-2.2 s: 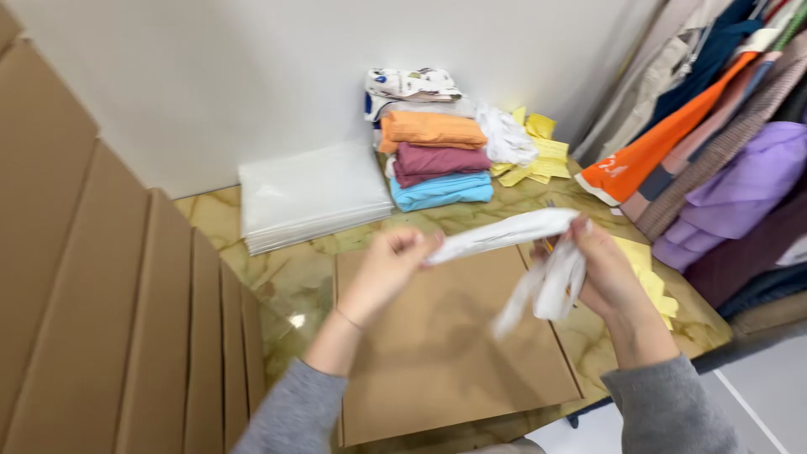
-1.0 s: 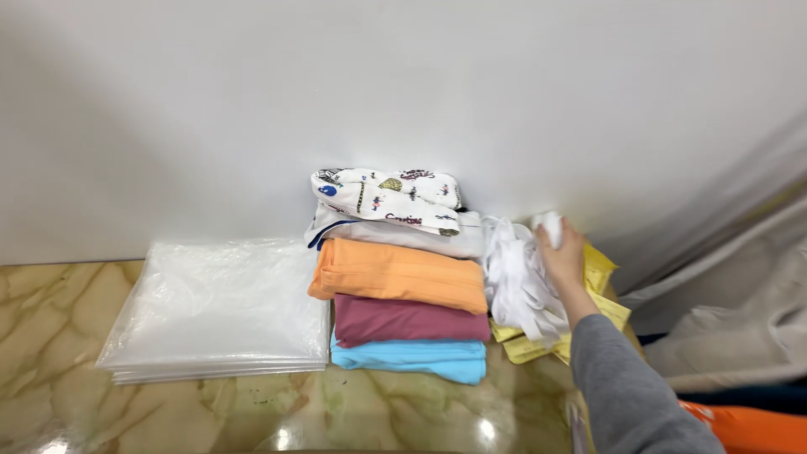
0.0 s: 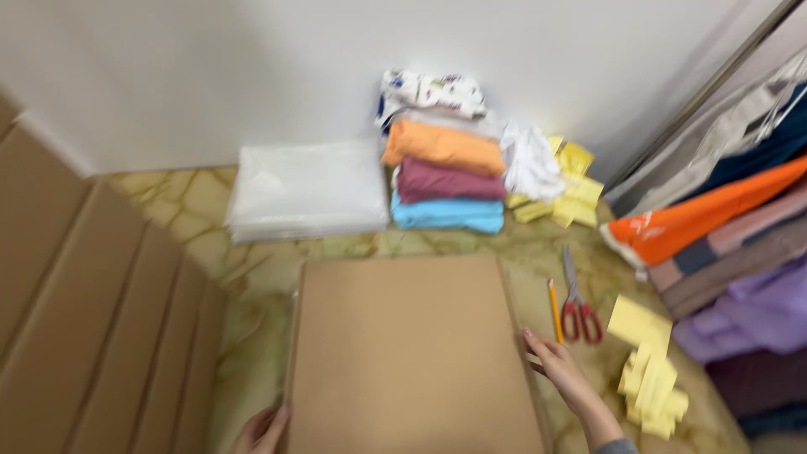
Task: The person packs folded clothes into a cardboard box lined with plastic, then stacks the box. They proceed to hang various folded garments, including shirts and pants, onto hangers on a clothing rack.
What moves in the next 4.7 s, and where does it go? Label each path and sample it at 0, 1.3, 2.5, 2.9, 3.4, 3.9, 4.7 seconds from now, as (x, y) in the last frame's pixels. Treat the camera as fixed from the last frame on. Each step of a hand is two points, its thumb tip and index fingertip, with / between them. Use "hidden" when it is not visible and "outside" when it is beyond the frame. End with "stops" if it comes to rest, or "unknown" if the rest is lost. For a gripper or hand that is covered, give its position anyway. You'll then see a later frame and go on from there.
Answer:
brown cardboard mailer box: (410, 363) outside outside (350, 448) (335, 453) outside (319, 403)
left hand: (288, 409)/(283, 411) (208, 453)/(216, 388) outside/(269, 444) outside outside outside (163, 233)/(125, 185)
right hand: (528, 330)/(519, 330) (515, 346)/(562, 306) (553, 381)/(531, 377) (493, 393)/(470, 393) (530, 403)/(530, 401) (546, 408)/(532, 391) (408, 339)/(454, 321)

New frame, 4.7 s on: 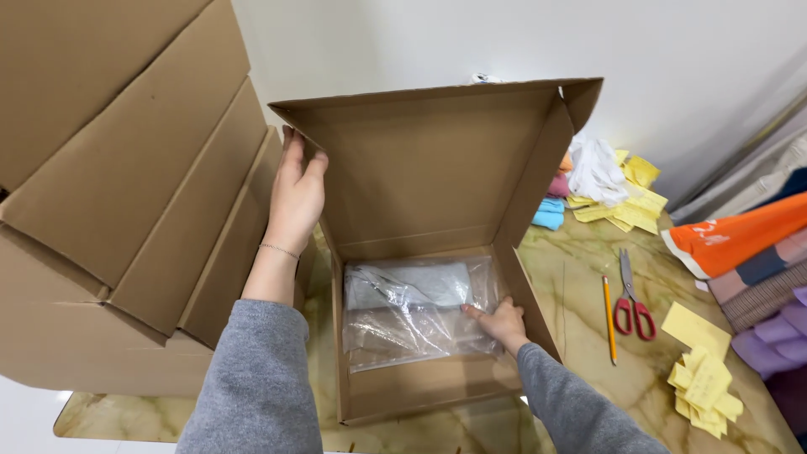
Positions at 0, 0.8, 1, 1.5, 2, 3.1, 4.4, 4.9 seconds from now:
brown cardboard mailer box: (432, 271) (412, 288) (420, 310) (440, 327) (440, 347) (430, 331) (425, 296) (425, 296)
clear plastic zip bag: (419, 313) (584, 359) (704, 396) (678, 294) (455, 282) (451, 320) (448, 307) (439, 271)
folded gray garment: (406, 285) (573, 313) (705, 353) (686, 265) (453, 247) (438, 241) stops
left hand: (323, 158)/(299, 125) (270, 214)/(285, 197) (239, 284)/(272, 248) (331, 366)/(337, 368) (340, 392)/(327, 398) (331, 397)/(335, 400) (431, 329)/(433, 321) (420, 169)/(414, 153)
right hand: (462, 307)/(504, 302) (699, 370)/(677, 355) outside (711, 307)/(714, 308) (544, 249)/(534, 245) (559, 377)/(547, 379) (554, 343)/(546, 328) (555, 362)/(541, 356)

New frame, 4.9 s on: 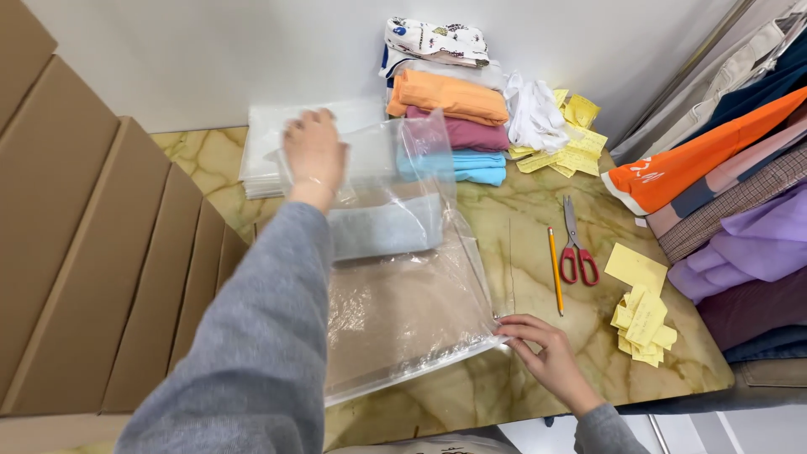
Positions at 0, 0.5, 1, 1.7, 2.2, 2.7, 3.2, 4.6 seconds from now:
clear plastic zip bag: (385, 259) (385, 268) (393, 262) (402, 266) (400, 263) (415, 275) (410, 281) (382, 260)
folded gray garment: (372, 230) (372, 230) (372, 230) (372, 230) (372, 230) (372, 230) (374, 259) (481, 61)
left hand: (347, 148)/(337, 131) (521, 342)/(515, 327) (478, 334)/(474, 330) (362, 399)/(347, 380) (418, 369)/(408, 365) (461, 386)/(453, 387) (360, 258)/(352, 243) (362, 298)/(331, 257)
right hand: (509, 338)/(496, 334) (523, 334)/(524, 330) (533, 330)/(531, 328) (539, 324)/(535, 317) (544, 324)/(541, 314) (428, 270)/(436, 250) (404, 243)/(419, 225) (548, 37)/(553, 27)

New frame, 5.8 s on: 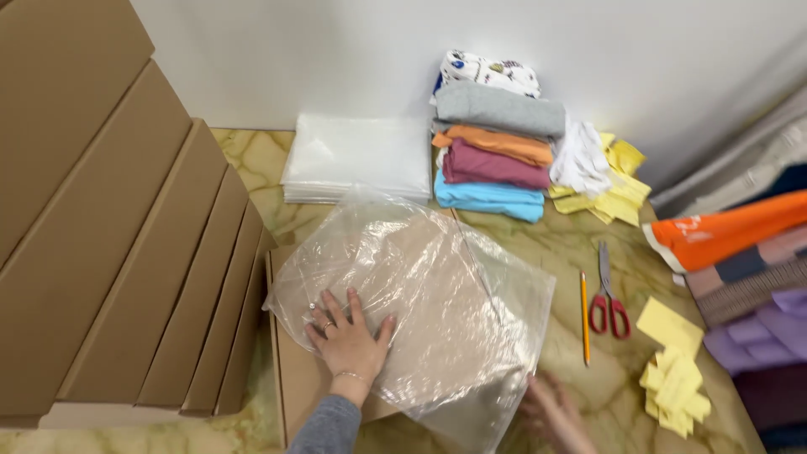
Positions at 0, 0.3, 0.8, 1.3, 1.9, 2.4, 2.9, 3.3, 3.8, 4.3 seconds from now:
clear plastic zip bag: (416, 309) (429, 319) (429, 311) (422, 318) (413, 350) (417, 330) (425, 330) (412, 341) (392, 346) (388, 326)
left hand: (393, 317)/(349, 290) (397, 378)/(366, 344) (296, 395)/(298, 426) (296, 440)/outside (284, 319)/(266, 333) (278, 283)/(281, 289) (280, 287)/(282, 294) (287, 375)/(255, 356) (457, 388)/(457, 350) (580, 372)/(581, 373)
right hand: (532, 379)/(543, 370) (551, 383)/(551, 384) (566, 336)/(568, 336) (567, 327)/(574, 341) (517, 273)/(524, 285) (501, 256)/(502, 261) (517, 237)/(515, 244) (514, 265)/(510, 265) (580, 399)/(568, 392) (570, 380)/(571, 379)

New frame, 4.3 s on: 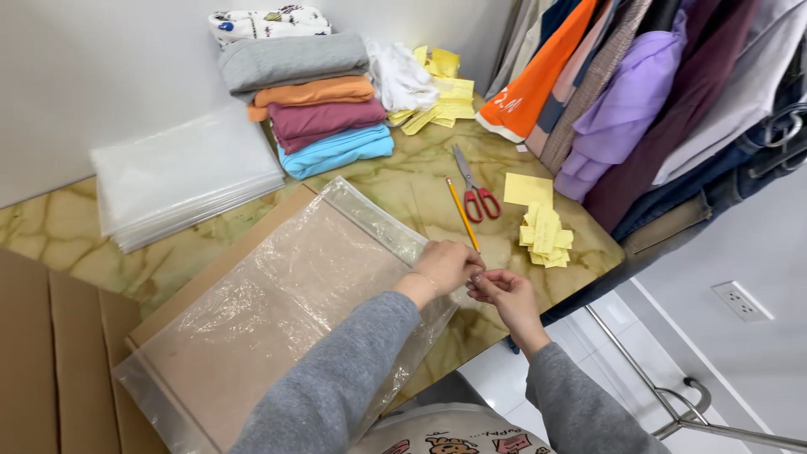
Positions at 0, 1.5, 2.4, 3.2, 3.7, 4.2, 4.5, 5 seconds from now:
clear plastic zip bag: (296, 322) (372, 303) (286, 348) (290, 398) (328, 357) (322, 365) (334, 358) (287, 317)
left hand: (477, 266)/(480, 266) (246, 311)/(214, 295) outside outside (222, 393)/(185, 388) (311, 385)/(278, 362) (261, 409)/(211, 412) (195, 391)/(183, 415)
right hand: (472, 277)/(475, 275) (516, 257)/(520, 257) (420, 401)/(342, 423) (444, 319)/(436, 330) (393, 291)/(403, 287) (395, 305)/(424, 277) (419, 320)/(424, 320) (387, 268)/(396, 275)

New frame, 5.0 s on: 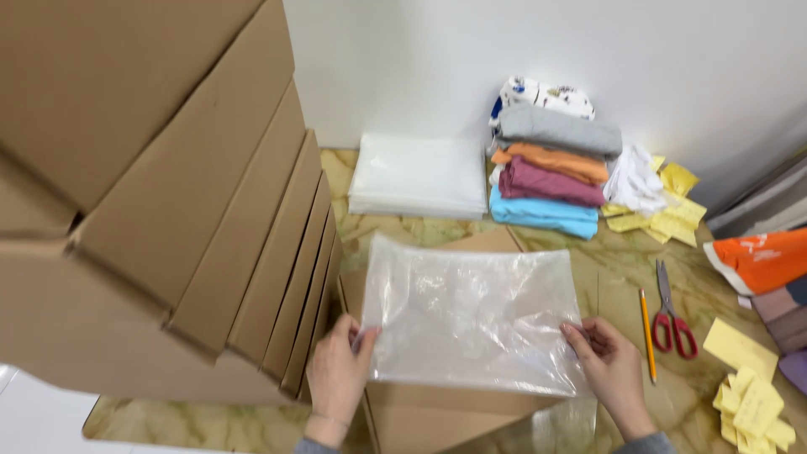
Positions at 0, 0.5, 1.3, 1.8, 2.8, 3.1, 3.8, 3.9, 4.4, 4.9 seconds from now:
brown cardboard mailer box: (454, 347) (454, 347) (454, 347) (449, 324) outside hidden hidden hidden hidden hidden
clear plastic zip bag: (473, 318) (421, 168) (410, 168) (410, 168) (410, 168) (410, 168) hidden hidden hidden hidden
left hand: (377, 331)/(361, 343) (360, 182)/(352, 193) (388, 211)/(366, 197) (363, 404)/(346, 387) outside/(466, 336) unknown
right hand: (566, 328)/(572, 339) (481, 183)/(484, 186) (521, 246)/(521, 234) (569, 347)/(561, 350) outside unknown

